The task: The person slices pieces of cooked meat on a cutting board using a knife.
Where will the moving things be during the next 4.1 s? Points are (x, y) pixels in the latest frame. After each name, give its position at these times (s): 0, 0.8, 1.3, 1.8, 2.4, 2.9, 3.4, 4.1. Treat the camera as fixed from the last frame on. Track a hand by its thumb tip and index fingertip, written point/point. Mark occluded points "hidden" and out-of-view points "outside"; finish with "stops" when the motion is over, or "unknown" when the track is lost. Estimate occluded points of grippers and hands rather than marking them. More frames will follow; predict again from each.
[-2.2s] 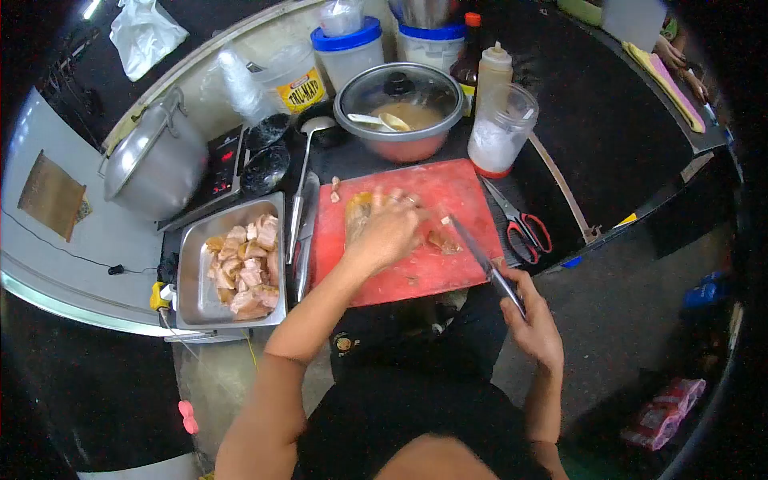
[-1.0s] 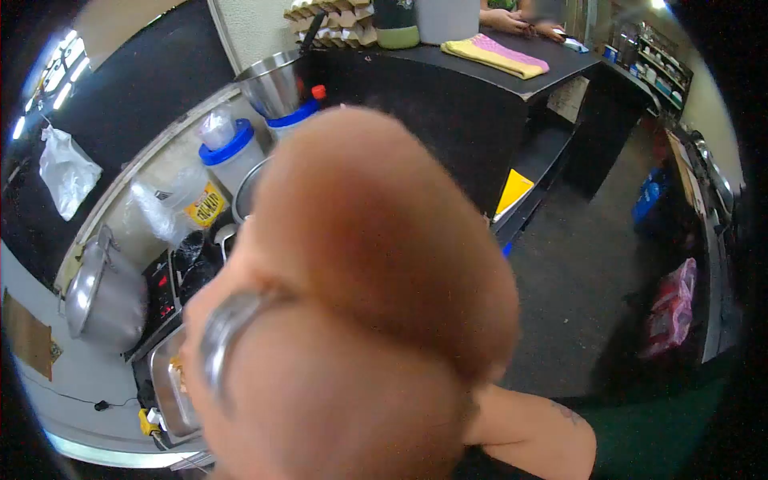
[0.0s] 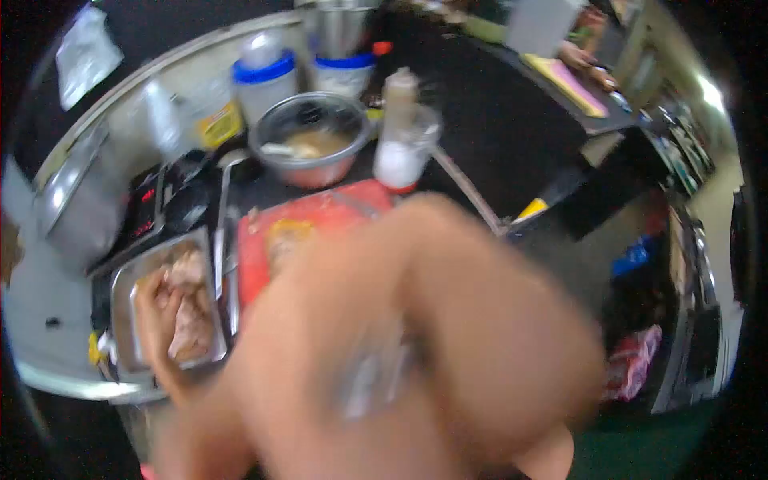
black-handled kitchen knife: hidden hidden (367, 217) (376, 217) (373, 264) (384, 284) (394, 302) (385, 279)
large cooked meat chunk with yellow skin: (288, 242) (288, 242) (288, 242) (294, 261) (305, 256) (301, 262) (306, 264) (314, 260)
left hand: (193, 283)/(183, 266) (162, 289)/(145, 263) (248, 277)/(258, 247) (273, 274)/(285, 239) (300, 284)/(288, 251) (282, 253)/(262, 236) (293, 250)/(292, 248) (320, 280)/(300, 253)
right hand: (343, 460)/(199, 408) (389, 252)/(382, 233) (394, 231)/(384, 213) (397, 228)/(391, 210) (394, 292)/(385, 267) (399, 309)/(395, 294) (421, 327)/(419, 308) (412, 315)/(406, 281)

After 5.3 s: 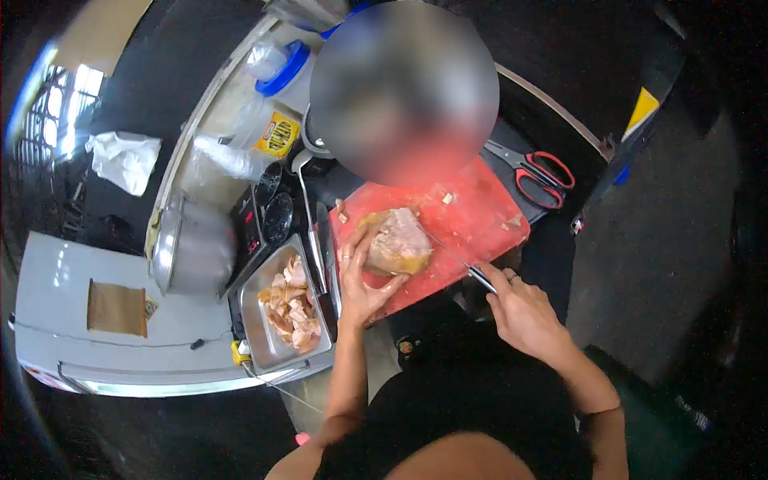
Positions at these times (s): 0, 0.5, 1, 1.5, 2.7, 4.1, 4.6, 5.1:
black-handled kitchen knife: (466, 265) (459, 262) (465, 262) (467, 262) (450, 259) (444, 250) (437, 251) (440, 244)
large cooked meat chunk with yellow skin: (397, 242) (389, 243) (380, 248) (398, 247) (407, 227) stops
left hand: (403, 278)/(369, 229) (406, 270)/(369, 236) (391, 260)/(343, 229) (406, 265)/(380, 232) (421, 248)/(397, 220) (424, 250)/(395, 218) (424, 251)/(398, 220) (419, 247)/(394, 212)
right hand: (492, 299)/(487, 262) (486, 297)/(475, 257) (491, 295)/(483, 264) (495, 290)/(481, 261) (493, 311)/(463, 266) (483, 295)/(456, 256) (472, 286)/(451, 260) (456, 275)/(442, 253)

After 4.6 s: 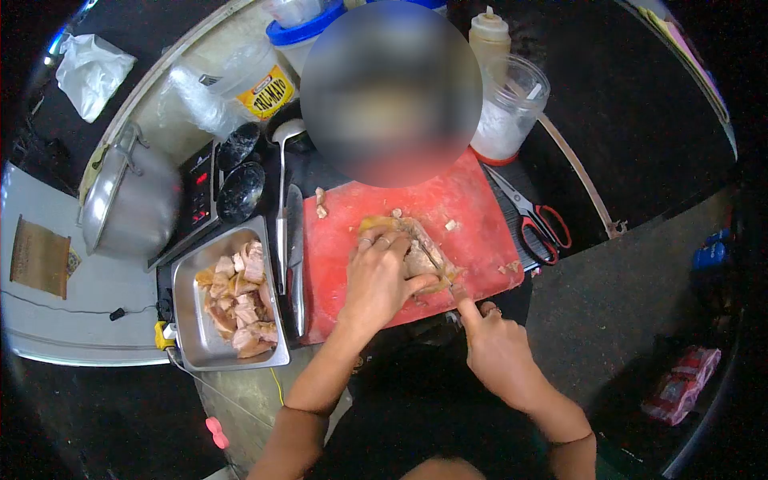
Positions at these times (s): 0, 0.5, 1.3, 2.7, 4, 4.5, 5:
black-handled kitchen knife: (446, 284) (456, 280) (473, 271) (481, 276) (482, 283) (484, 282) (447, 294)
large cooked meat chunk with yellow skin: (414, 253) (415, 255) (402, 258) (383, 264) (383, 264) (394, 263) (397, 260)
left hand: (427, 279)/(407, 239) (425, 275)/(409, 231) (416, 290)/(393, 252) (246, 302)/(222, 279) (323, 286)/(312, 262) (377, 288)/(370, 260) (394, 279)/(386, 250)
right hand: (476, 327)/(462, 299) (460, 313)/(450, 287) (490, 323)/(494, 287) (501, 322)/(507, 285) (494, 323)/(497, 293) (497, 328)/(498, 295) (474, 339)/(465, 304)

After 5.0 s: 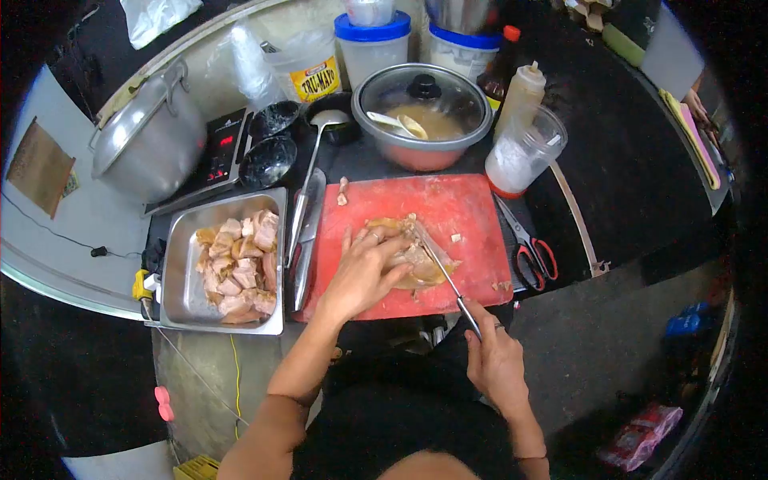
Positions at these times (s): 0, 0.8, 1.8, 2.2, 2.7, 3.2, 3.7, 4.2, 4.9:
black-handled kitchen knife: (454, 289) (447, 276) (440, 260) (443, 261) (448, 275) (450, 285) (448, 287) (451, 291) (448, 278)
left hand: (406, 269)/(404, 243) (427, 282)/(416, 243) (423, 276)/(419, 243) (427, 274)/(421, 245) (421, 277)/(420, 240) (423, 275)/(418, 247) stops
right hand: (469, 335)/(469, 299) (471, 333)/(463, 288) (462, 301)/(449, 271) (462, 304)/(454, 281) (465, 319)/(460, 297) (465, 329)/(462, 303) (463, 335)/(460, 305) (468, 343)/(465, 307) (459, 321)/(458, 294)

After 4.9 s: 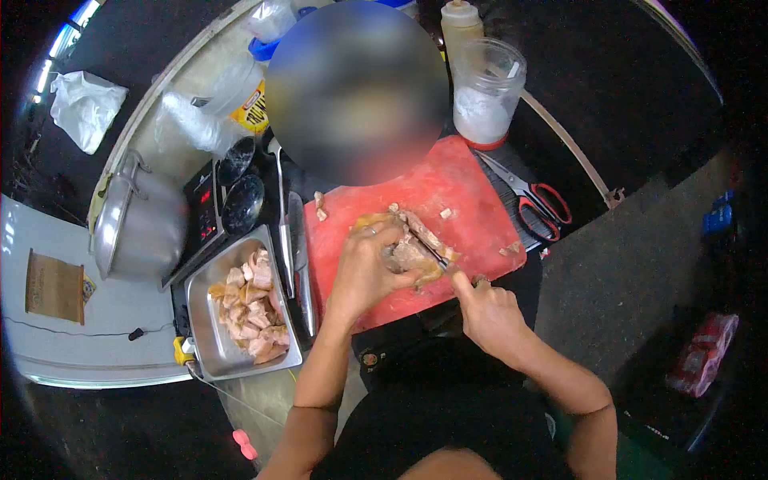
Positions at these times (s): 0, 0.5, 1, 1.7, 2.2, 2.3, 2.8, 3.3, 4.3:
black-handled kitchen knife: (444, 263) (431, 251) (432, 251) (437, 258) (444, 264) (451, 272) (464, 289) (486, 307) (487, 288)
large cooked meat chunk with yellow skin: (406, 248) (405, 247) (405, 248) (406, 248) (406, 250) (406, 250) (396, 252) (340, 234) (352, 231)
left hand: (416, 271)/(401, 241) (417, 271)/(405, 240) (416, 271)/(401, 243) (417, 273)/(403, 243) (417, 270)/(401, 242) (417, 270)/(401, 241) (408, 272)/(396, 236) (405, 280)/(401, 235) (445, 295)/(425, 245)
right hand: (469, 305)/(458, 277) (462, 294)/(447, 264) (461, 291)/(446, 263) (465, 298)/(452, 267) (469, 306)/(457, 277) (475, 314)/(465, 285) (482, 324)/(479, 297) (521, 344)/(515, 320) (504, 330)/(507, 300)

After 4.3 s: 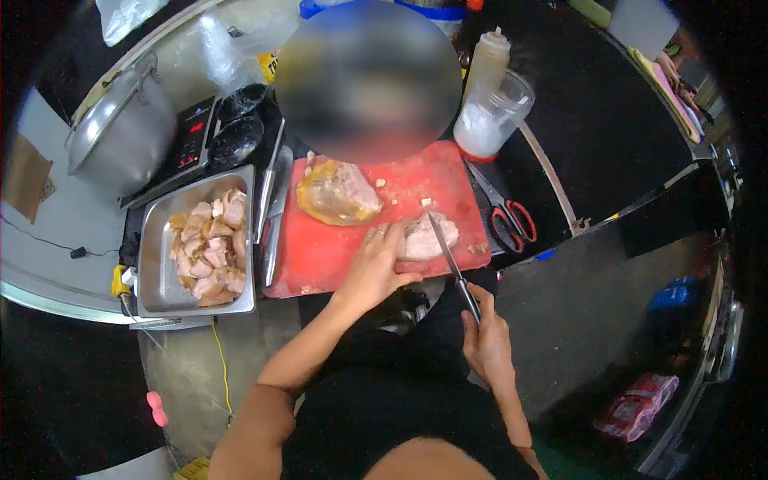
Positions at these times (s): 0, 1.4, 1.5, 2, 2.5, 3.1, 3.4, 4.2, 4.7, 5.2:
left hand: (414, 271)/(409, 218) (413, 266)/(409, 243) (413, 268)/(408, 241) (410, 270)/(402, 221) (413, 271)/(407, 223) (416, 265)/(411, 226) (414, 267)/(409, 224) (419, 267)/(413, 225) (423, 266)/(418, 229) (420, 271)/(407, 221)
right hand: (465, 315)/(473, 286) (462, 324)/(466, 294) (462, 324)/(466, 294) (463, 321)/(465, 294) (463, 323)/(465, 295) (459, 319)/(463, 290) (458, 319)/(462, 290) (457, 322)/(462, 292) (459, 329)/(463, 299) (458, 330)/(463, 300)

